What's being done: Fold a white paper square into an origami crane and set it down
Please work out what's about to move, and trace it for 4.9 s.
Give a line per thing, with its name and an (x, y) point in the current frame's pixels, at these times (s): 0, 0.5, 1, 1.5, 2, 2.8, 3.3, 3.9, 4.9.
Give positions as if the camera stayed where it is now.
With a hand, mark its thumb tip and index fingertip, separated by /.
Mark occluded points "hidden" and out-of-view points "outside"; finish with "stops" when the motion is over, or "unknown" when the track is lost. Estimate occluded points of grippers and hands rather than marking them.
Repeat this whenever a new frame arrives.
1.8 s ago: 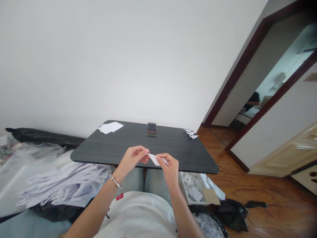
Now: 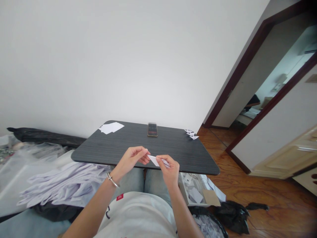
left hand: (148, 151)/(150, 155) (150, 158)/(149, 158) (152, 158)/(151, 156) (152, 155)/(150, 152) (151, 155)/(149, 151) (154, 157)/(152, 158) stops

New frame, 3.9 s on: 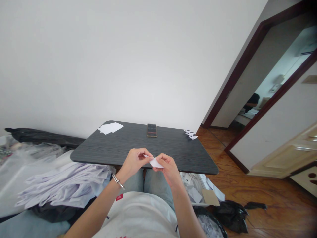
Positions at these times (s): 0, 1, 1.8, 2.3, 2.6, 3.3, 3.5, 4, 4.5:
left hand: (154, 158)/(152, 160) (152, 158)/(151, 159) (153, 156)/(152, 156) (152, 156)/(150, 155) (152, 157)/(150, 157) (150, 152)/(151, 155) (150, 155)/(151, 155) (149, 157)/(148, 158) (146, 156)/(147, 158)

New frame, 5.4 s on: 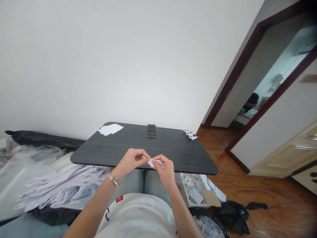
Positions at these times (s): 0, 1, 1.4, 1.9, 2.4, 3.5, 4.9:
white folded origami paper: (152, 163) (152, 162) (151, 163) (150, 163) (150, 163) (156, 155) (158, 155)
left hand: (149, 160)/(150, 160) (150, 160)/(151, 157) (151, 161)/(150, 158) (148, 160)/(148, 156) (146, 158)/(148, 153) (149, 154)/(150, 154) (153, 158)/(151, 161)
right hand: (153, 161)/(152, 163) (153, 160)/(152, 163) (153, 161)/(152, 165) (153, 161)/(151, 163) (154, 160)/(151, 162) (152, 162)/(153, 160) (159, 158)/(159, 159)

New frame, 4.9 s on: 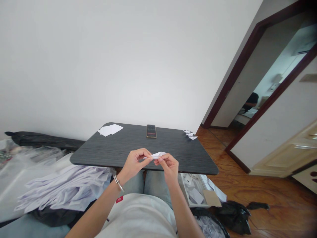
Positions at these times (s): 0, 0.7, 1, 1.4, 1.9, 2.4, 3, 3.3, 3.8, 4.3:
left hand: (153, 159)/(151, 162) (155, 157)/(153, 161) (155, 157)/(150, 159) (152, 157)/(149, 159) (152, 157)/(148, 158) (148, 152)/(149, 156) (151, 156)/(148, 161) (152, 156)/(150, 159) (152, 157)/(149, 160) (153, 158)/(152, 157)

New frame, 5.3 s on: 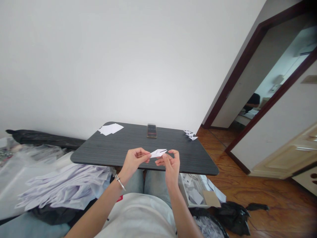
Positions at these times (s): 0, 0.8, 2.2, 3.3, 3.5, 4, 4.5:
left hand: (152, 156)/(150, 156) (151, 155)/(151, 162) (152, 159)/(154, 163) (152, 162)/(149, 167) stops
right hand: (164, 154)/(168, 153) (158, 156)/(157, 160) (156, 156)/(156, 160) (154, 163)/(151, 168) (155, 163)/(152, 172) (157, 162)/(155, 175) (155, 161)/(150, 168)

